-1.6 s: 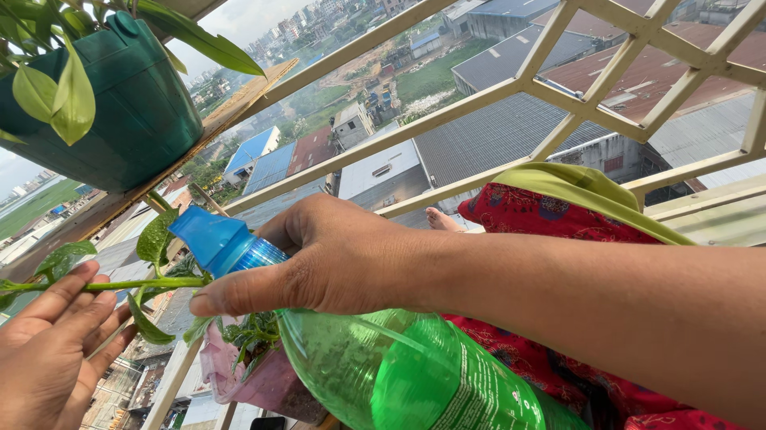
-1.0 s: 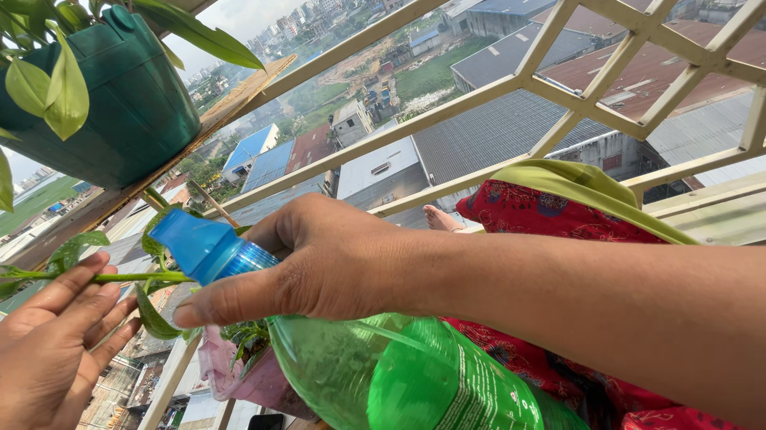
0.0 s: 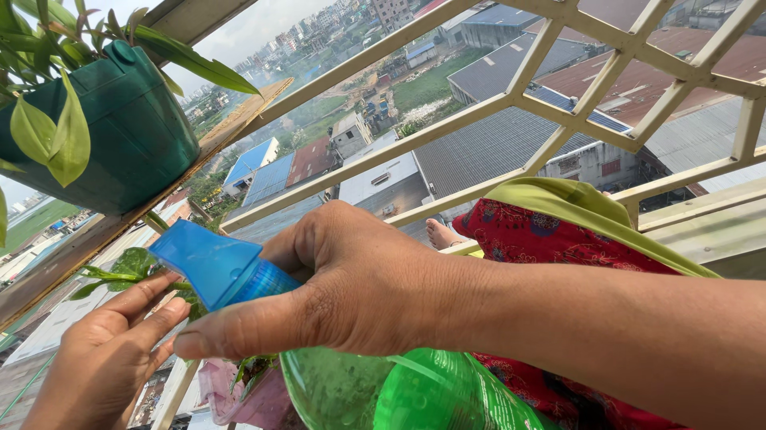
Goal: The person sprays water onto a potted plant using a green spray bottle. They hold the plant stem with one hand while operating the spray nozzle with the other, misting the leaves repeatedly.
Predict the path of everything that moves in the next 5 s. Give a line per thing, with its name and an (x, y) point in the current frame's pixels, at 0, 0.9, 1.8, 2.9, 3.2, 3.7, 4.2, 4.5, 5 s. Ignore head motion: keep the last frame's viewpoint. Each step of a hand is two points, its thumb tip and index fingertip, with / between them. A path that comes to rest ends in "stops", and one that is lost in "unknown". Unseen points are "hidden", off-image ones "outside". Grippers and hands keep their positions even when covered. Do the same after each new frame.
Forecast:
green spray bottle with blue nozzle: (365, 380) (386, 347) (381, 349) (389, 339) (377, 360) (374, 360) (367, 371) stops
leafy green plant stem: (177, 287) (157, 289) (133, 293) (125, 293) (130, 291) (133, 289) (137, 289) (145, 290) (157, 288)
left hand: (179, 306)/(181, 285) (129, 305)/(134, 280) (104, 301)/(95, 280) (95, 300)/(72, 279) (98, 296)/(85, 278) (107, 301)/(99, 275) (113, 300)/(107, 275) (120, 299)/(118, 278) (132, 295)/(137, 278)
right hand: (203, 351)/(252, 352) (237, 290)/(289, 304) (227, 297)/(268, 302) (241, 280)/(295, 287) (226, 315)/(281, 307) (215, 310)/(266, 309) (200, 331)/(262, 326) (205, 331)/(243, 319) (207, 337)/(251, 324)

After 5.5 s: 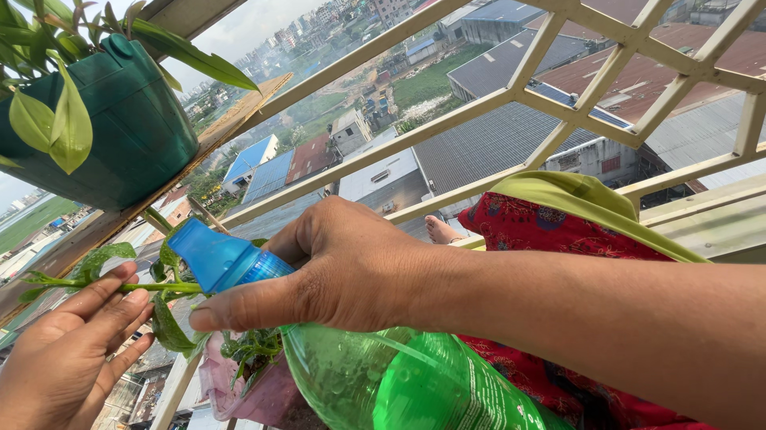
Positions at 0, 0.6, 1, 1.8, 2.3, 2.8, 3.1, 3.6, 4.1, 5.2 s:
green spray bottle with blue nozzle: (373, 368) (374, 368) (374, 360) (381, 348) (401, 330) (398, 331) (410, 291) (361, 328) (369, 330) (378, 335)
leafy green plant stem: (158, 287) (161, 285) (162, 284) (143, 285) (123, 286) (132, 283) (129, 280) (153, 246) (150, 279) (149, 280)
left hand: (134, 296)/(135, 278) (137, 297)/(138, 276) (135, 294)/(138, 275) (119, 294)/(114, 273) (87, 286)/(79, 271) (100, 284)/(95, 267) (95, 281)/(89, 263) (124, 241)/(126, 224) (124, 283)/(127, 265) (123, 286)/(128, 267)
right hand: (213, 329)/(269, 327) (210, 327)/(265, 329) (206, 322)/(253, 316) (223, 297)/(272, 303) (269, 265)/(310, 277) (265, 274)/(304, 289) (276, 189)/(269, 206) (219, 231)/(223, 251) (233, 243)/(244, 287) (249, 264)/(288, 291)

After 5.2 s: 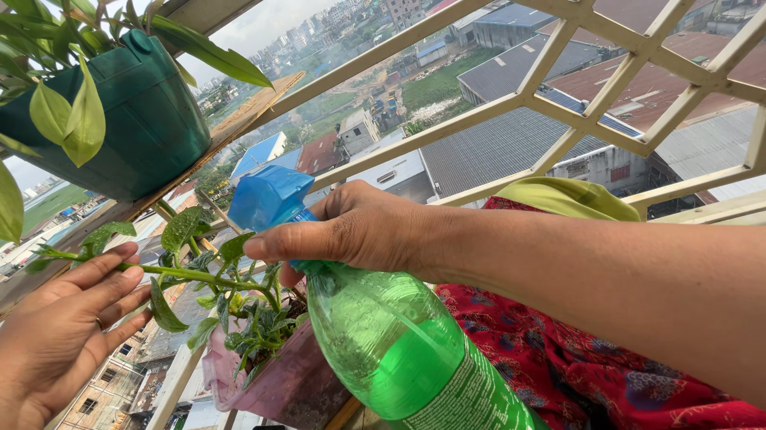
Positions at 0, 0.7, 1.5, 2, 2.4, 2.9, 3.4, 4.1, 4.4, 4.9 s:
green spray bottle with blue nozzle: (378, 328) (382, 324) (388, 317) (368, 335) (363, 345) (361, 344) (367, 340) (374, 328) (370, 323) (373, 342)
leafy green plant stem: (156, 270) (155, 272) (164, 269) (171, 274) (167, 274) (157, 267) (166, 262) (178, 262) (220, 230) (231, 250)
left hand: (130, 274)/(135, 256) (130, 278)/(137, 260) (138, 274)/(147, 259) (148, 281)/(154, 263) (144, 280)/(151, 265) (130, 267)/(139, 250) (141, 264)/(150, 250) (164, 265)/(164, 249) (251, 241)/(238, 211) (263, 267)/(265, 234)
right hand: (255, 254)/(291, 282) (262, 247)/(279, 266) (277, 234)/(282, 261) (221, 306)/(236, 272) (220, 319)/(215, 278) (237, 310)/(266, 300) (223, 287)/(252, 299) (241, 274)/(267, 284) (232, 259)/(275, 279) (236, 292)/(259, 296)

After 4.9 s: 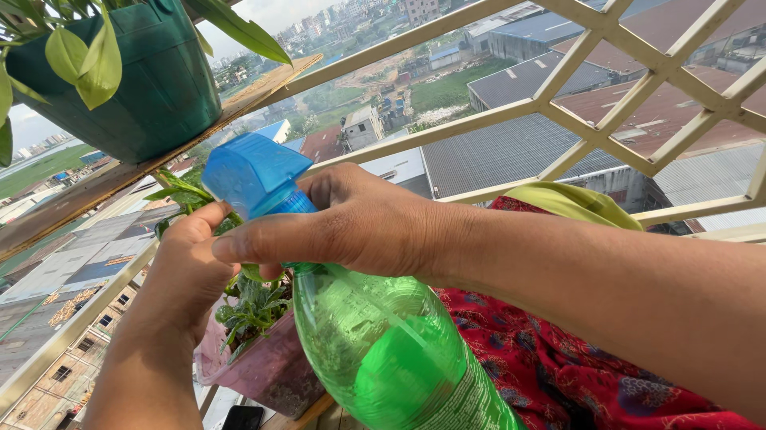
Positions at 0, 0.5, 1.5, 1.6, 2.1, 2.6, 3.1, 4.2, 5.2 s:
green spray bottle with blue nozzle: (365, 325) (369, 321) (383, 306) (383, 307) (375, 310) stops
leafy green plant stem: (230, 217) (215, 222) (143, 239) (143, 239) (148, 239) (150, 239) (151, 238) (152, 237) (136, 225)
left hand: (260, 239)/(265, 207) (237, 241)/(227, 212) (109, 244)/(108, 219) (107, 244)/(108, 222) (113, 245)/(115, 222) (118, 244)/(117, 224) (119, 244)/(118, 221) (119, 244)/(120, 221) (93, 214)/(94, 201)
right hand: (237, 254)/(256, 264) (241, 245)/(265, 269) (278, 208)/(302, 233) (275, 207)/(300, 236) (254, 227)/(288, 254) (263, 225)/(299, 254) (257, 227)/(291, 250) (259, 219)/(293, 245) (252, 227)/(282, 237)

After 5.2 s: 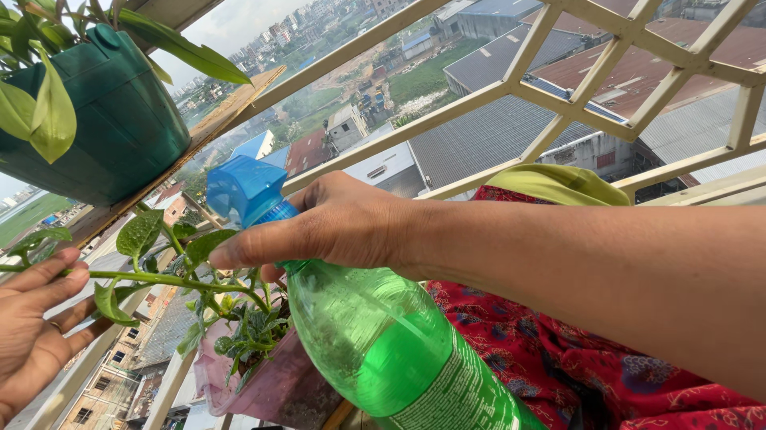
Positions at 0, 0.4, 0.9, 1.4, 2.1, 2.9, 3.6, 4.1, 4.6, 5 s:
green spray bottle with blue nozzle: (361, 325) (386, 309) (377, 314) (391, 309) (394, 298) (399, 295) (386, 314) (357, 341) (357, 334) (389, 307)
leafy green plant stem: (122, 276) (128, 290) (135, 284) (138, 276) (141, 275) (142, 275) (149, 273) (149, 273) (130, 283) (135, 272)
left hand: (75, 273)/(76, 260) (84, 299)/(87, 273) (98, 287)/(98, 269) (101, 279)/(104, 261) (106, 278)/(108, 260) (108, 276)/(107, 259) (116, 276)/(119, 259) (115, 275)/(122, 257) (94, 286)/(97, 270) (96, 272)/(103, 254)
right hand: (217, 269)/(258, 269) (252, 242)/(246, 214) (176, 253)/(229, 249) (225, 217)/(244, 219) (236, 196)/(270, 207) (248, 200)/(293, 217) (227, 237)/(254, 211) (163, 305)/(229, 297) (201, 289)/(263, 284) (250, 246)/(298, 248)

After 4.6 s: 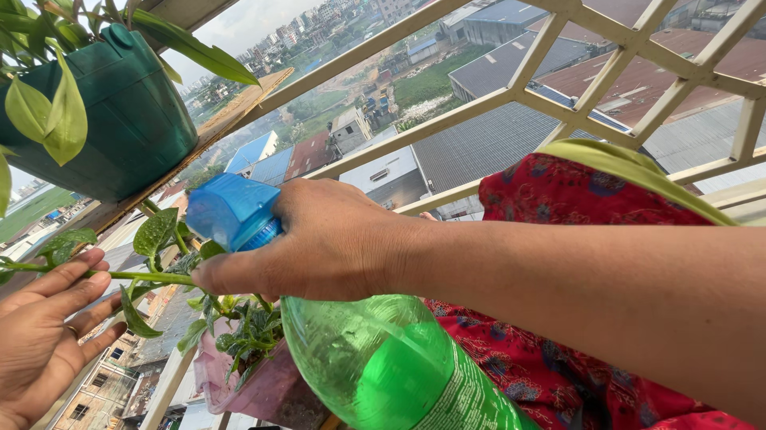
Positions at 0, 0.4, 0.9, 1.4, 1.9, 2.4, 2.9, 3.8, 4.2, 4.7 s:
green spray bottle with blue nozzle: (357, 334) (389, 309) (405, 304) (402, 313) (400, 314) (388, 325) (394, 311) stops
leafy green plant stem: (134, 276) (139, 265) (133, 263) (129, 268) (125, 268) (132, 263) (131, 263) (138, 262) stops
left hand: (99, 278)/(102, 262) (101, 264)/(108, 247) (97, 257)/(99, 240) (91, 265)/(88, 248) (89, 265)/(87, 249) (98, 260)/(99, 242) (96, 262)/(99, 246) (106, 258)/(107, 238) stops
right hand: (206, 284)/(266, 282) (254, 244)/(302, 248) (274, 226)/(326, 240) (273, 247)/(317, 250) (270, 239)/(309, 249) (251, 260)/(283, 252) (269, 244)/(290, 225) (266, 254)/(283, 232) (277, 255)/(287, 227) (265, 253)/(280, 229)

